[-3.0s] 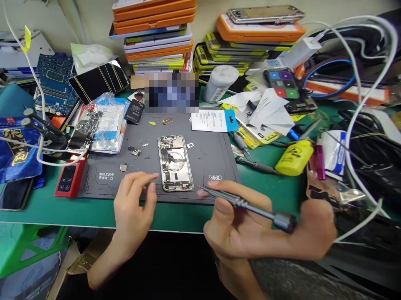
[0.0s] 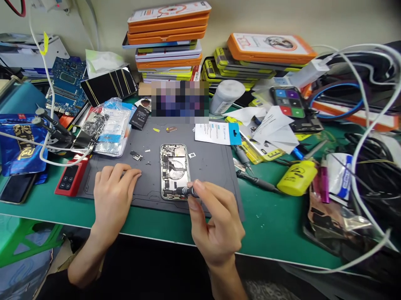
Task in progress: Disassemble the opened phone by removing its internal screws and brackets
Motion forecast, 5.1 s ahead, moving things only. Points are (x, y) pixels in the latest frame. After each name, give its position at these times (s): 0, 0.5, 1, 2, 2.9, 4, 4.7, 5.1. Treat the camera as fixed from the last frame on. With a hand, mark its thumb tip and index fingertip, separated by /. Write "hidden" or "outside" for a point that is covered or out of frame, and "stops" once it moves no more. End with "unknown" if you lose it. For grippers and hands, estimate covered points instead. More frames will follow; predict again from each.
gray precision screwdriver: (187, 191) (185, 190) (185, 191) (186, 191) (181, 189) (187, 189) (213, 193) (206, 192)
left hand: (138, 174)/(139, 172) (151, 192)/(157, 197) (162, 196)/(156, 214) (165, 198)/(165, 199) (164, 197)/(163, 205) (168, 198)/(167, 204) (171, 201)/(173, 202) (170, 201)/(175, 199)
right hand: (191, 196)/(198, 184) (189, 196)/(193, 182) (187, 195)/(192, 185) (188, 196)/(195, 183) (183, 195)/(185, 178) (187, 194)/(196, 176) (194, 201)/(239, 179) (192, 201)/(229, 174)

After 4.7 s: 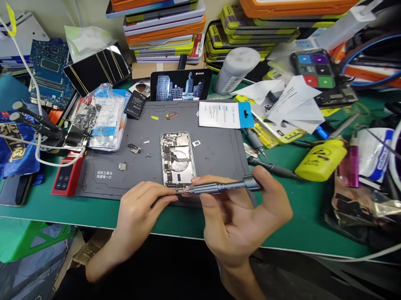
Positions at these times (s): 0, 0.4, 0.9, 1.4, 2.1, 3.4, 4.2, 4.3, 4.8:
gray precision screwdriver: (221, 187) (212, 186) (211, 187) (210, 188) (203, 187) (216, 186) (216, 186) (222, 187) (203, 185)
left hand: (173, 196)/(176, 197) (172, 196)/(177, 193) (173, 196)/(177, 193) (171, 195)/(175, 194) (174, 197)/(176, 194) (173, 195)/(178, 193) (178, 198)/(178, 185) (175, 196)/(174, 186) (157, 194)/(146, 216)
right hand: (198, 195)/(255, 170) (197, 196)/(242, 165) (194, 198)/(238, 169) (193, 200)/(234, 170) (188, 199)/(220, 168) (200, 197)/(245, 169) (198, 197)/(243, 169) (201, 196)/(252, 169) (184, 186)/(223, 174)

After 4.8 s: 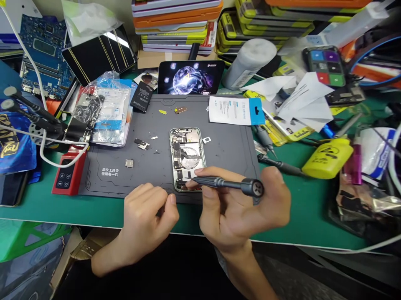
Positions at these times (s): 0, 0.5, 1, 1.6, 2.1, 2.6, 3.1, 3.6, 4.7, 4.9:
gray precision screwdriver: (227, 183) (204, 179) (200, 179) (196, 182) (196, 179) (201, 181) (205, 182) (196, 187) (268, 196) (298, 177)
left hand: (168, 192)/(159, 217) (175, 196)/(167, 219) (176, 195)/(168, 219) (176, 192)/(168, 215) (176, 191)/(168, 213) (177, 190)/(170, 213) stops
right hand: (198, 184)/(267, 173) (187, 185)/(215, 162) (186, 185)/(208, 163) (194, 188)/(209, 174) (194, 186)/(209, 168) (198, 186)/(210, 168) (201, 187)/(216, 165) (197, 188)/(204, 172) (236, 196)/(323, 180) (261, 182)/(359, 155)

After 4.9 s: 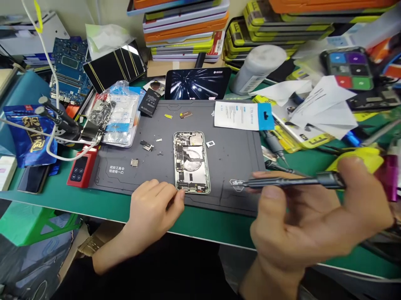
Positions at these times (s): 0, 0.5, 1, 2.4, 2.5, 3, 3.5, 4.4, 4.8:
gray precision screwdriver: (293, 182) (273, 184) (269, 181) (263, 178) (262, 177) (259, 177) (256, 178) (251, 176) (248, 175)
left hand: (179, 189)/(170, 209) (146, 153)/(152, 142) (146, 147)/(145, 146) (169, 190)/(171, 191) (168, 192)/(172, 193) (164, 194)/(168, 197) (150, 143)/(150, 146) (145, 142)/(148, 142) (167, 143)/(167, 139)
right hand: (259, 186)/(349, 160) (255, 190)/(311, 158) (246, 191)/(321, 159) (242, 188)/(248, 175) (242, 188)/(247, 175) (241, 187)/(246, 174) (242, 190)/(246, 177) (240, 189)/(243, 175) (241, 189)/(242, 174)

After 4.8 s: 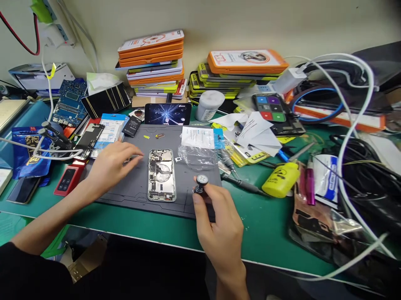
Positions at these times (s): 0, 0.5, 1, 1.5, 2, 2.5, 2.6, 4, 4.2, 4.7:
gray precision screwdriver: (200, 185) (201, 185) (203, 184) (215, 193) (213, 192) (213, 192) (213, 192) (213, 190) (211, 191) (209, 189)
clear plastic bag: (199, 155) (215, 140) (303, 73) (298, 104) stops
small square metal bracket: hidden hidden hidden hidden (116, 176) (153, 187) stops
left hand: (142, 159)/(144, 156) (202, 147)/(220, 144) (161, 179)/(151, 170) (138, 153)/(140, 148) (117, 178)/(118, 173) (153, 191)/(152, 184) (156, 190)/(154, 184) (149, 202)/(157, 189) (150, 202)/(158, 191) (162, 210)/(158, 189)
right hand: (197, 197)/(195, 184) (197, 196)/(195, 183) (197, 196)/(196, 182) (201, 199)/(203, 186) (201, 199)/(201, 186) (200, 199)/(201, 185) (200, 199)/(201, 186) (198, 199)/(202, 185) (198, 199)/(202, 186) (197, 198)/(197, 184)

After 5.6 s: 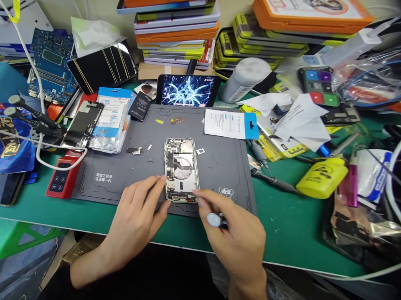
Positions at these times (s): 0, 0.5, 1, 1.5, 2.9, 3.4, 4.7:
gray precision screwdriver: (216, 220) (187, 206) (185, 206) (184, 207) (266, 201) (154, 183) (149, 180)
left hand: (165, 202)/(167, 180) (165, 202)/(170, 185) (165, 201)/(171, 184) (165, 201)/(170, 184) (166, 202)/(170, 187) (161, 202)/(163, 196) (154, 197)/(158, 200)
right hand: (199, 200)/(194, 194) (196, 194)/(177, 183) (195, 192)/(176, 182) (194, 192)/(176, 182) (233, 199)/(297, 183) (159, 193)/(140, 187) (154, 187)/(138, 171)

